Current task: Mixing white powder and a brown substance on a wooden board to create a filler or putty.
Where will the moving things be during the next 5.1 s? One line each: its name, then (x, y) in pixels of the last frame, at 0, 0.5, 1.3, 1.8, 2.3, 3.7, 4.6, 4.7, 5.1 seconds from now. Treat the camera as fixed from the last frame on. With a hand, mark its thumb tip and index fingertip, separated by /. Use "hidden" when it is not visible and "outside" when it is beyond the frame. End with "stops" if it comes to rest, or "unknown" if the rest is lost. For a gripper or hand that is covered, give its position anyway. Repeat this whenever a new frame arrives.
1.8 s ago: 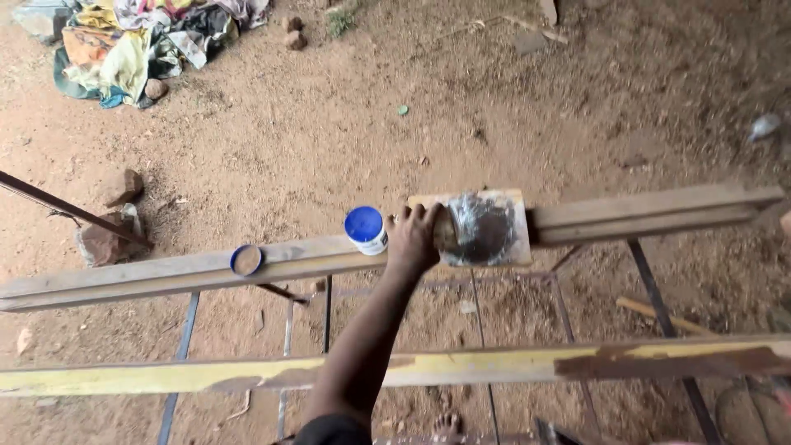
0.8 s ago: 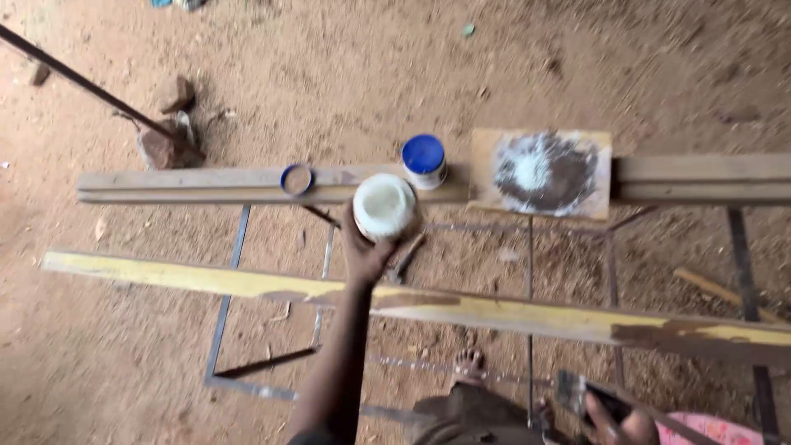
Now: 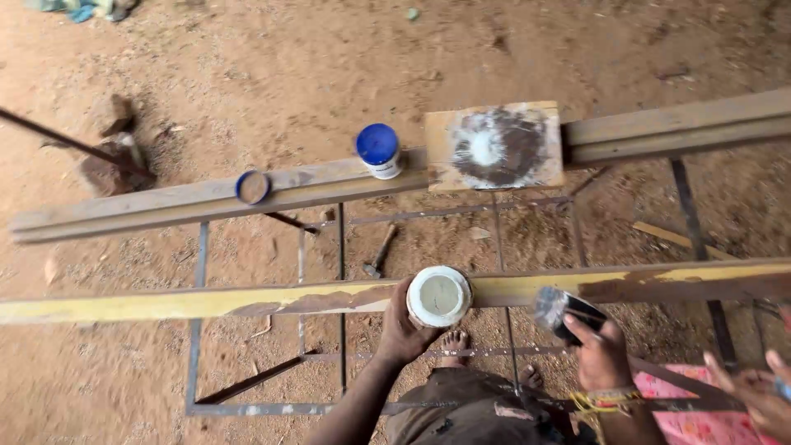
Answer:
large white-rimmed jar: (438, 298) (440, 160) (433, 150) (432, 147) (655, 277) hidden hidden hidden hidden
small white plastic tub: (384, 164) (384, 164) (384, 164) (384, 164) (384, 164) (385, 166) (451, 187) (451, 203) (440, 145)
blue plastic tub lid: (377, 143) (377, 143) (377, 143) (377, 143) (377, 143) (409, 165) (461, 178) (479, 165) (510, 145)
dark metal putty scraper: (566, 314) (566, 341) (571, 362) (573, 363) (574, 369) (505, 336) stops
left hand: (452, 324)/(420, 273) (436, 182)/(426, 138) (411, 155)/(434, 119) (433, 171)/(417, 123) (645, 322)/(650, 240) (413, 220)/(398, 170) (446, 243)/(443, 201) (448, 254)/(449, 221) (412, 196)/(430, 155)
right hand: (567, 319)/(565, 306) (572, 344)/(567, 335) (572, 369)/(570, 357) (578, 368)/(576, 355) (576, 370)/(575, 361) (459, 231)/(483, 200) (435, 218)/(442, 201) (444, 225)/(449, 206) (486, 170)/(502, 148)

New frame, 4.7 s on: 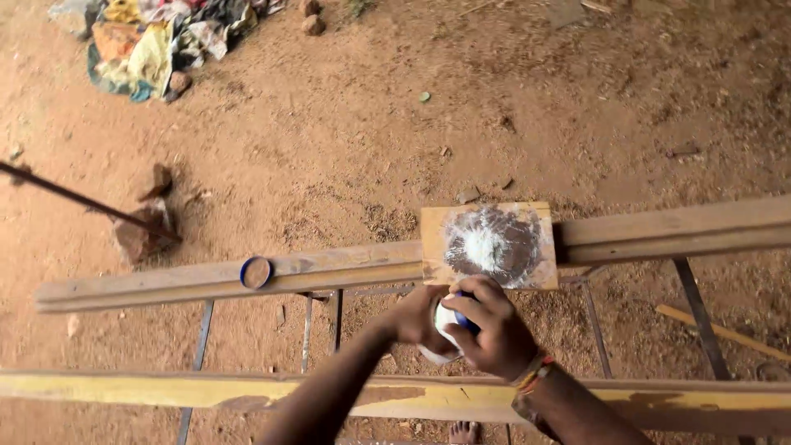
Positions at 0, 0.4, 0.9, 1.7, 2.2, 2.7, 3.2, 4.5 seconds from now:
small white plastic tub: (442, 329) (435, 264) (445, 272) (455, 282) (454, 274) (440, 265) (424, 256) (415, 268)
blue plastic tub lid: (465, 313) (513, 244) (510, 281) stops
left hand: (452, 345)/(455, 305) (417, 278)/(437, 236) (420, 278)/(448, 239) (426, 282)/(460, 245) (425, 276)/(457, 240) (423, 282)/(435, 235) (431, 286)/(423, 233) (431, 296)/(410, 243)
right hand: (445, 322)/(451, 301) (496, 248)/(512, 225) (553, 287)/(528, 293) (567, 349)/(566, 352) (559, 364)/(563, 358) (495, 325)/(488, 289) (490, 291)/(467, 248) (503, 354)/(507, 306)

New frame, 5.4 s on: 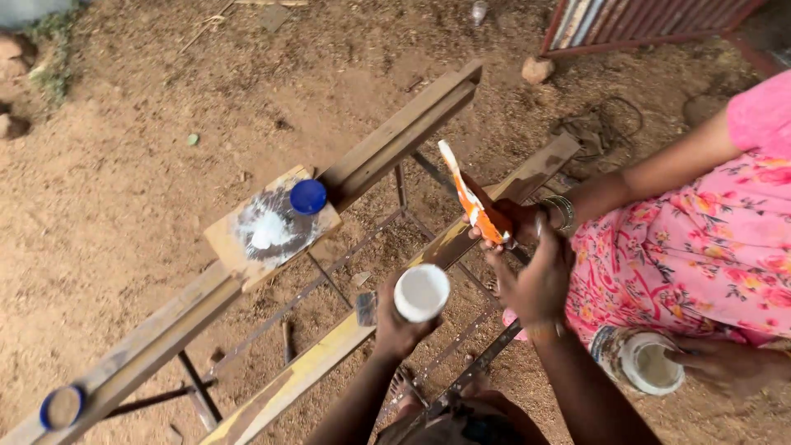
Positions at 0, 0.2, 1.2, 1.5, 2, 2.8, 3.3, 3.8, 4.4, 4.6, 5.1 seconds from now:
small white plastic tub: (421, 293) (448, 270) hidden hidden hidden hidden hidden hidden hidden hidden hidden
orange powder packet: (475, 204) (478, 196) (373, 292) (297, 315) (340, 219) (340, 208) (341, 204) (331, 206) (329, 203) (324, 198) (331, 189)
left hand: (442, 320)/(413, 271) (462, 295)/(434, 250) (435, 270)/(431, 238) (389, 262)/(396, 249) (346, 267)/(328, 255) (359, 360)/(356, 354) (365, 358)/(362, 353) (363, 356)/(363, 353) (365, 353)/(363, 349) stops
right hand: (490, 254)/(537, 218) (511, 231)/(548, 199) (490, 280)/(516, 233) (422, 256)/(422, 219) (417, 215)/(407, 209) (407, 205)/(444, 165) (409, 198)/(451, 163) (400, 199)/(441, 164) (400, 195)/(435, 164) (395, 194)/(430, 160) (401, 186)/(433, 152)

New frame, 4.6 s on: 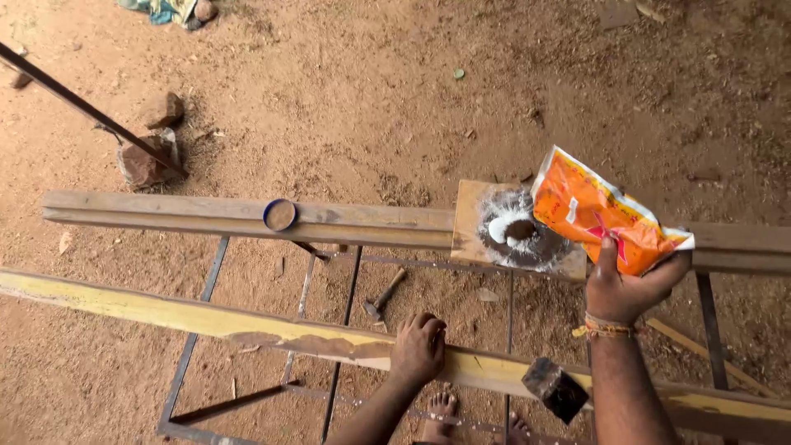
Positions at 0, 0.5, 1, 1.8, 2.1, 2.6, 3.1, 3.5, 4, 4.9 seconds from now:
dark metal putty scraper: (554, 389) (554, 389) (554, 389) (554, 389) (554, 389) (556, 397) (522, 423) (427, 385) (381, 370) (379, 379)
orange powder packet: (602, 215) (613, 208) (687, 356) outside outside hidden hidden hidden hidden hidden
wooden mixing board: (517, 229) (517, 229) (483, 230) (455, 273) (424, 363) (406, 419) (374, 410) (336, 391) (342, 374) (374, 385)
left hand: (443, 336)/(441, 331) (443, 331)/(442, 327) (438, 256)/(445, 260) (422, 274)/(432, 272) (399, 332)/(406, 315) (396, 363)/(408, 354) (395, 365)/(411, 357) (391, 356)/(403, 360) (398, 356)/(409, 361) (398, 339)/(406, 341)
right hand: (610, 242)/(679, 241) (623, 239)/(690, 236) (685, 397)/(662, 358) outside outside (555, 395)/(585, 355) (555, 398)/(551, 376) (473, 369)/(484, 355) (431, 348)/(447, 348) (444, 350)/(424, 343)

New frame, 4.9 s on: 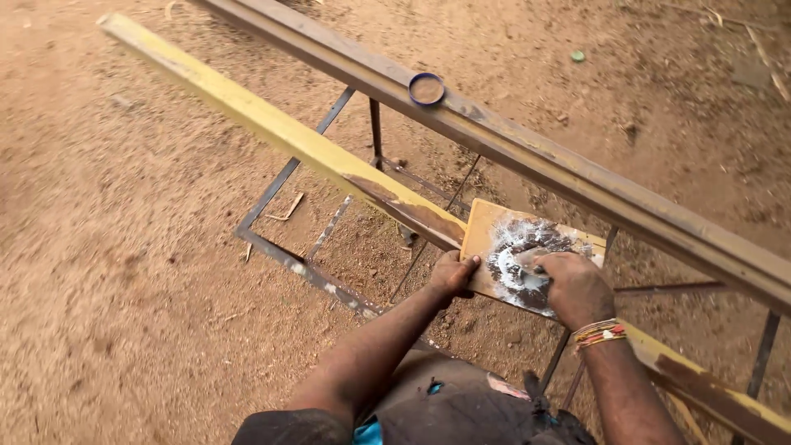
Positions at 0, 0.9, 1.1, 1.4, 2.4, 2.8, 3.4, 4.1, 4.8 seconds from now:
dark metal putty scraper: (529, 260) (536, 269) (552, 285) (553, 253) (503, 255) (549, 237) (568, 269) (519, 245) (504, 243)
wooden mixing board: (531, 261) (532, 256) (532, 254) (529, 256) (528, 253) (526, 255) (510, 254) (506, 257) (511, 252)
left hand: (477, 256)/(474, 262) (476, 252)/(464, 256) (475, 252)/(464, 256) (474, 253)/(465, 258) (475, 252)/(468, 258) (472, 249)/(464, 256) (464, 264)/(462, 269) (462, 275)/(460, 275) (464, 265)/(462, 264)
right hand: (559, 271)/(539, 260) (555, 253)/(536, 252) (572, 274)/(548, 271) (560, 242)/(564, 248) (525, 251)/(508, 251) (568, 261)/(533, 262) (568, 285)/(575, 278) (538, 259)/(537, 266) (525, 282)/(511, 265)

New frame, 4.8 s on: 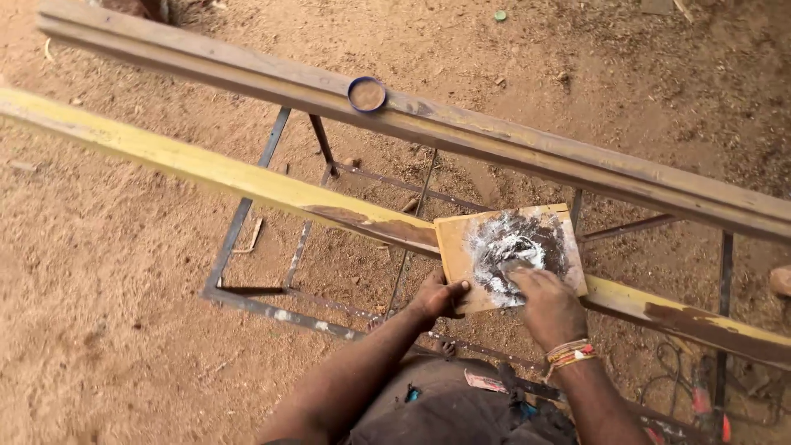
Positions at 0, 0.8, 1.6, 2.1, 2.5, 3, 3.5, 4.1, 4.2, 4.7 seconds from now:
dark metal putty scraper: (517, 268) (532, 258) (546, 277) (536, 257) (550, 269) (540, 249) (513, 261) (527, 235) (519, 239) (527, 269)
right hand: (535, 290)/(517, 275) (562, 271)/(551, 278) (571, 292)/(548, 279) (546, 249)/(554, 255) (544, 275)/(552, 279) (547, 246)/(545, 238) (529, 273)/(514, 262) (543, 237)/(532, 241) (531, 235)/(515, 235) (544, 279)/(528, 272)

